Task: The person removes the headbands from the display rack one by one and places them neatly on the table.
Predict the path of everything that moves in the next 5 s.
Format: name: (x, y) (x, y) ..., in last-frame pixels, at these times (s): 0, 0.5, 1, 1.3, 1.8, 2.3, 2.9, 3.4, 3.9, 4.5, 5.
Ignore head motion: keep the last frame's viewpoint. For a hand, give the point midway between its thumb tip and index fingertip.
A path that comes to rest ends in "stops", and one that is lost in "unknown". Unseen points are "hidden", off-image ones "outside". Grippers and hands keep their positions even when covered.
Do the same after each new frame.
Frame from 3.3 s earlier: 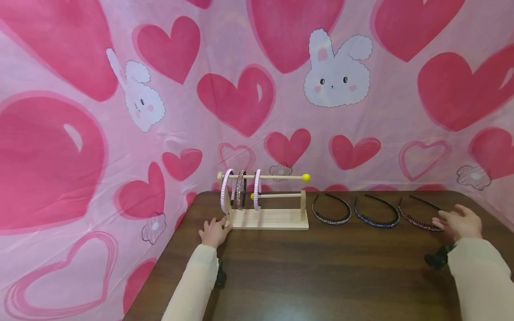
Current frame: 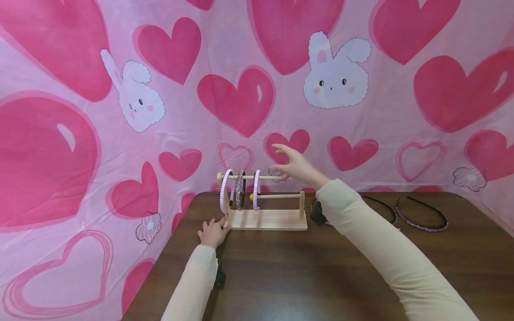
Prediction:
light pink headband: (256, 190) (256, 190) (256, 190) (256, 191) (257, 190) (263, 187) (274, 181) (288, 178) (302, 175) (318, 177) (329, 186)
right hand: (271, 157) (257, 173) (252, 180) (250, 180) (253, 180) (259, 174) (277, 167) (294, 164) (312, 162) (332, 165) (346, 176)

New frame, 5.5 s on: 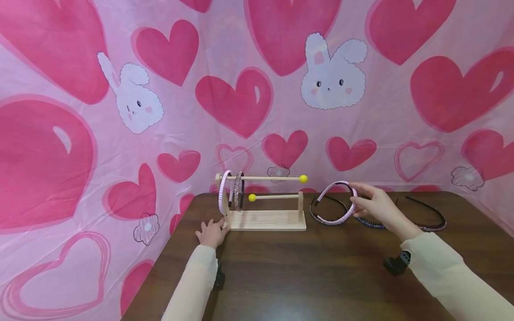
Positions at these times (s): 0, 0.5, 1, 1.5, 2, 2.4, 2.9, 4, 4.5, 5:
light pink headband: (334, 203) (342, 219) (347, 230) (345, 240) (348, 248) (350, 252) stops
right hand: (352, 192) (357, 209) (362, 223) (366, 243) (367, 266) (362, 272) (357, 275) (342, 215) (325, 186) (306, 172)

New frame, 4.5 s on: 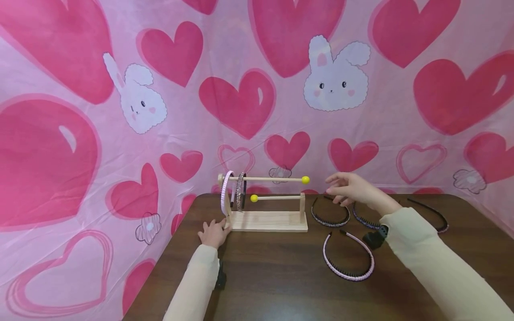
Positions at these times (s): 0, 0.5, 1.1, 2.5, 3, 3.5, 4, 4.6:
black headband with bronze beads: (241, 192) (241, 192) (241, 192) (241, 192) (241, 192) (242, 191) (242, 189) (255, 180)
right hand: (328, 188) (308, 173) (281, 169) (242, 179) (236, 182) (236, 182) (239, 179) (254, 169)

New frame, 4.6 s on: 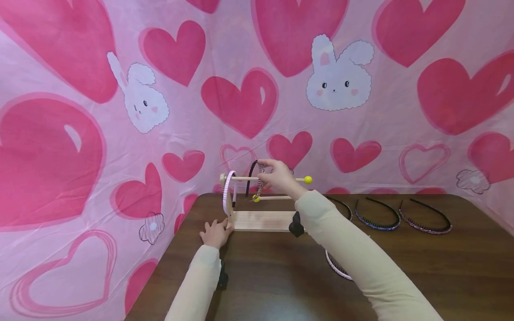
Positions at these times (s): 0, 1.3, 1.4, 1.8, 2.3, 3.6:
black headband with bronze beads: (257, 180) (292, 172) (295, 171) (310, 173) (328, 177) (381, 205)
right hand: (257, 169) (304, 161) (308, 161) (324, 163) (345, 167) (401, 197)

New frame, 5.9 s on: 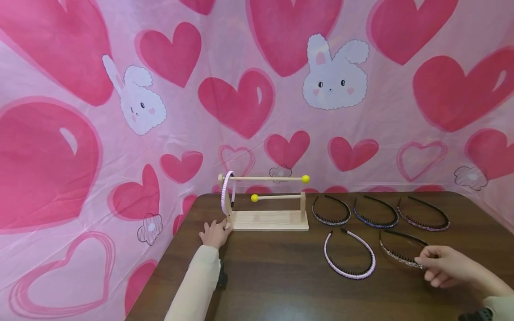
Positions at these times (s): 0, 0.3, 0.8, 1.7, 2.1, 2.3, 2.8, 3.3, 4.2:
right hand: (424, 265) (420, 274) (414, 276) (409, 258) (404, 240) (399, 231) (383, 199) (363, 172) (316, 151)

